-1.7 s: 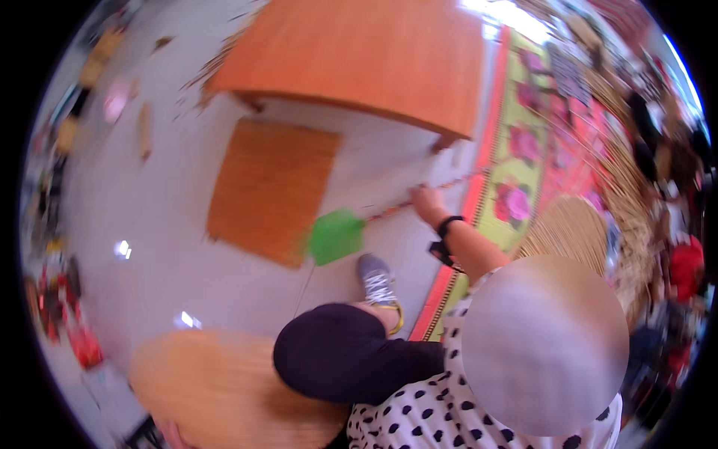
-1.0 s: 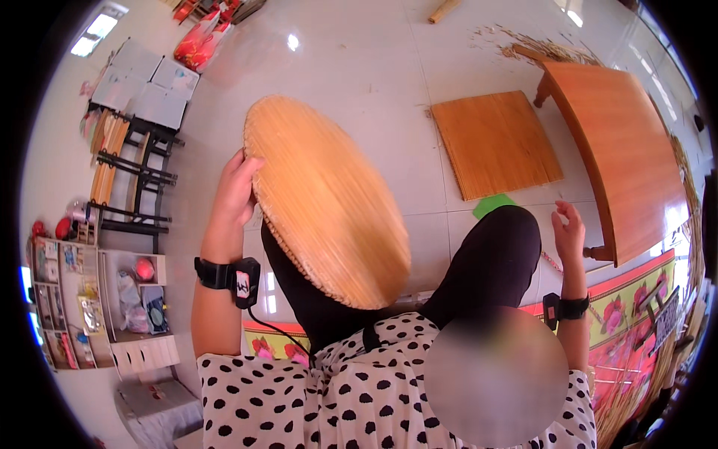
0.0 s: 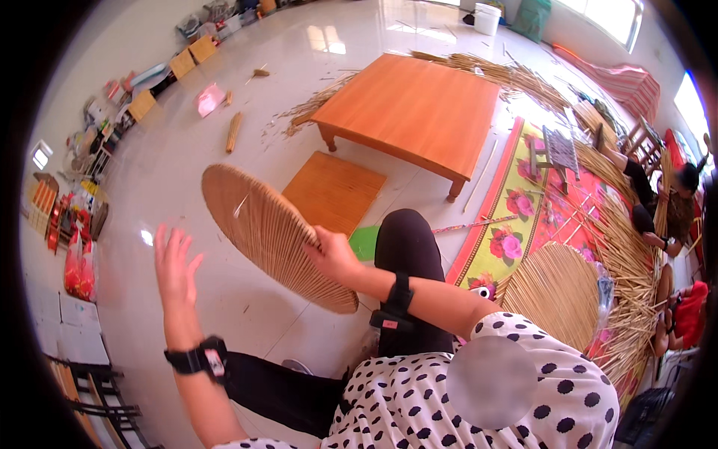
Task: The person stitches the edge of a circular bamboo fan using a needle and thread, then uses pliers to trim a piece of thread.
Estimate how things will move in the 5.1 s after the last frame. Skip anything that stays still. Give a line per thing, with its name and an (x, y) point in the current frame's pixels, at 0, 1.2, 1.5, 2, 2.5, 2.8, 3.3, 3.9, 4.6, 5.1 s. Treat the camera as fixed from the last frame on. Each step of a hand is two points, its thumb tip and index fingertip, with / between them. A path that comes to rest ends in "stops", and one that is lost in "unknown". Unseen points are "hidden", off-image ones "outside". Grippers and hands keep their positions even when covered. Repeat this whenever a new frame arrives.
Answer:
round bamboo fan with stitched edge: (275, 236) (418, 148) stops
left hand: (171, 233)/(166, 226) (189, 366)/(188, 361) (227, 315)/(218, 299) (261, 332)/(264, 319) (241, 327)/(250, 320) (266, 320)/(275, 316) (302, 319)/(311, 316) (216, 189)/(220, 188) (318, 130)/(316, 134) (439, 131)/(440, 131)
right hand: (309, 246)/(307, 235) (467, 182)/(462, 185) (434, 189)/(437, 189) (414, 249)/(406, 233) (440, 255)/(432, 248) (432, 291)/(426, 285) (397, 341)/(400, 341) (457, 354)/(451, 356) (537, 380)/(531, 381) (617, 355)/(610, 361)

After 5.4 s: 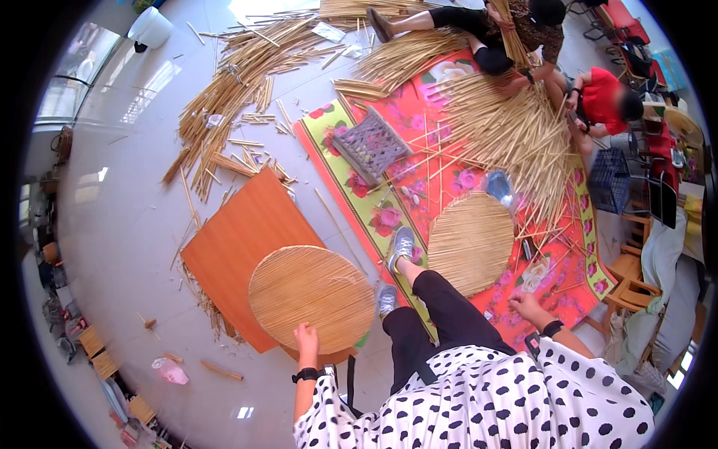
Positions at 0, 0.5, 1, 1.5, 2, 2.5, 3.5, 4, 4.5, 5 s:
dark metal pliers: hidden hidden hidden (410, 85) (410, 85) (410, 85) (407, 102) (400, 100) (432, 166) (479, 252)
left hand: (315, 329)/(308, 323) (291, 276)/(285, 267) (245, 163)/(244, 156) (288, 60)/(291, 55) (358, 71)/(362, 68) (392, 102)/(391, 101) (387, 104)/(388, 101) (384, 67)/(381, 95) (429, 154)/(429, 174) (477, 242)/(472, 249)
right hand: (510, 302)/(508, 302) (516, 258)/(515, 257) (440, 222)/(439, 222) (399, 153)/(401, 153) (391, 234)/(390, 233) (319, 272)/(318, 271) (323, 248)/(323, 247) (289, 231)/(287, 231) (326, 285)/(320, 282) (279, 313)/(276, 308)

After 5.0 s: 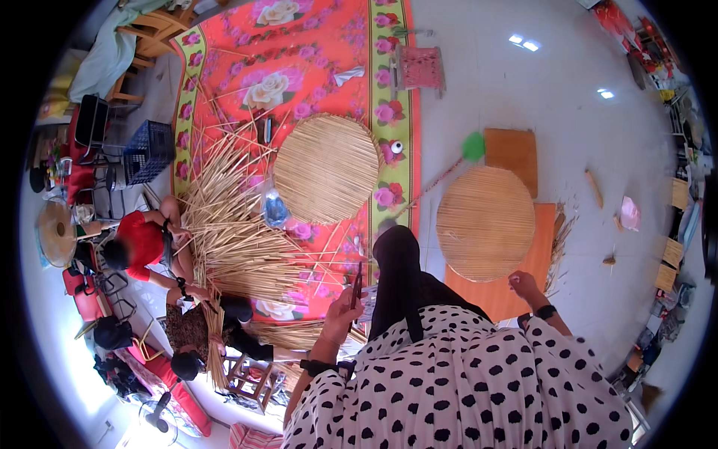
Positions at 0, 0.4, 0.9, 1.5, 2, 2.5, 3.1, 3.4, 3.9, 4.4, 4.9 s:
dark metal pliers: (357, 286) (364, 229) (386, 159) (477, 49) (485, 44) (480, 12) (518, 97) (529, 90) (525, 85) (500, 111) (493, 132)
left hand: (360, 311)/(362, 291) (367, 246)/(363, 238) (380, 175)/(374, 172) (473, 51)/(476, 51) (471, 39)/(472, 33) outside (503, 91)/(504, 93) (513, 84)/(514, 86) (517, 86)/(514, 88) (496, 117)/(494, 118) (484, 135)/(482, 134)
right hand: (509, 279)/(509, 280) (507, 250)/(505, 250) (512, 221)/(510, 219) (525, 180)/(521, 180) (480, 121)/(480, 129) (436, 51)/(430, 56) (501, 121)/(498, 118) (500, 110)/(500, 108) (509, 91)/(508, 88) (496, 68)/(495, 69) (502, 93)/(500, 91)

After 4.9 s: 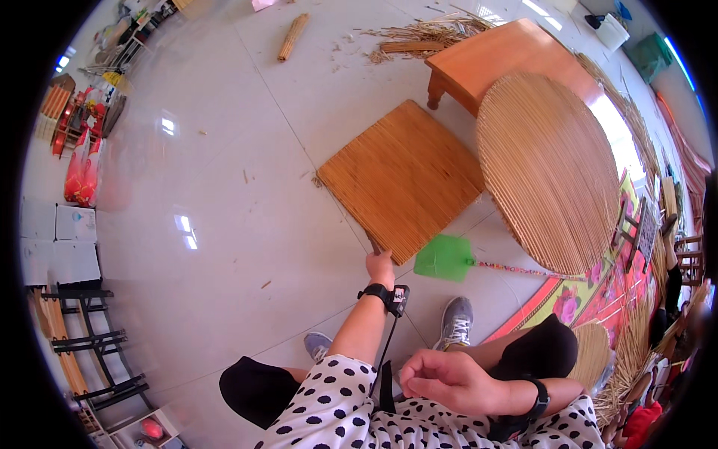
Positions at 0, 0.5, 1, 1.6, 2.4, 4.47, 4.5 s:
round bamboo fan with stitched edge: (547, 171) (547, 171) (547, 171) (547, 171) (547, 171) (577, 183) (583, 191)
dark metal pliers: (374, 244) (369, 240) (357, 218) (278, 241) (297, 218) (313, 360) (313, 360)
square bamboo mat: (402, 180) (400, 175) (390, 169) (291, 177) (283, 115) stops
left hand: (385, 250)/(382, 251) (384, 242)/(378, 246) (377, 222)/(368, 217) (295, 233)/(285, 230) (309, 226)/(305, 219) (302, 304)/(293, 290) (307, 309)/(299, 295)
right hand: (410, 388)/(403, 388) (426, 389)/(418, 388) (418, 393)/(409, 392) (392, 379)/(387, 377) (376, 375)/(372, 373) (648, 234)/(645, 218) (650, 240)/(647, 222)

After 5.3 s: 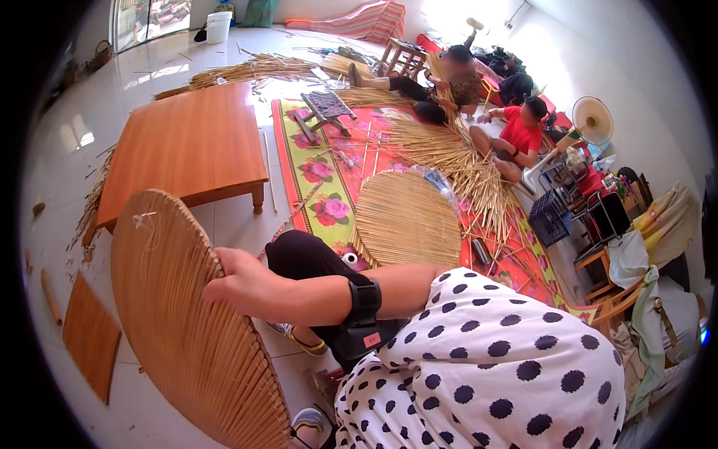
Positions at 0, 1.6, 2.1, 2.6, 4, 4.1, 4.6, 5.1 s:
round bamboo fan with stitched edge: (193, 326) (192, 342) (187, 355) (188, 382) (201, 399) (204, 403) (198, 384) outside
left hand: (253, 418)/(244, 420) outside outside unknown
right hand: (205, 291)/(196, 274) (220, 327)/(212, 305) (224, 353)/(213, 330) (215, 376)/(207, 357) (276, 393)/(249, 380) (281, 399)/(253, 388) (180, 392)/(169, 371) outside

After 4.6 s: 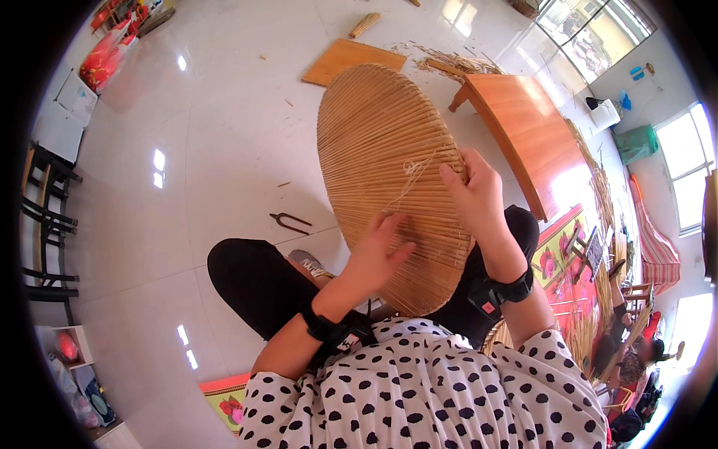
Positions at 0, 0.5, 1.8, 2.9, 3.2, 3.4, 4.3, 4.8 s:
round bamboo fan with stitched edge: (393, 185) (341, 172) (359, 227) (362, 219) (364, 216) (366, 215) stops
left hand: (407, 244)/(400, 212) (348, 234)/(349, 221) (303, 311)/(304, 308) (305, 299)/(306, 298) (308, 294)/(309, 293) (311, 291)/(311, 291) (315, 284)/(316, 283) (307, 289)/(306, 285)
right hand: (442, 169)/(451, 160) (379, 234)/(393, 215) (371, 316)/(363, 266) (381, 306)/(371, 261) (381, 305)/(373, 258) (382, 304)/(374, 257) (385, 300)/(379, 253) (379, 306)/(379, 243)

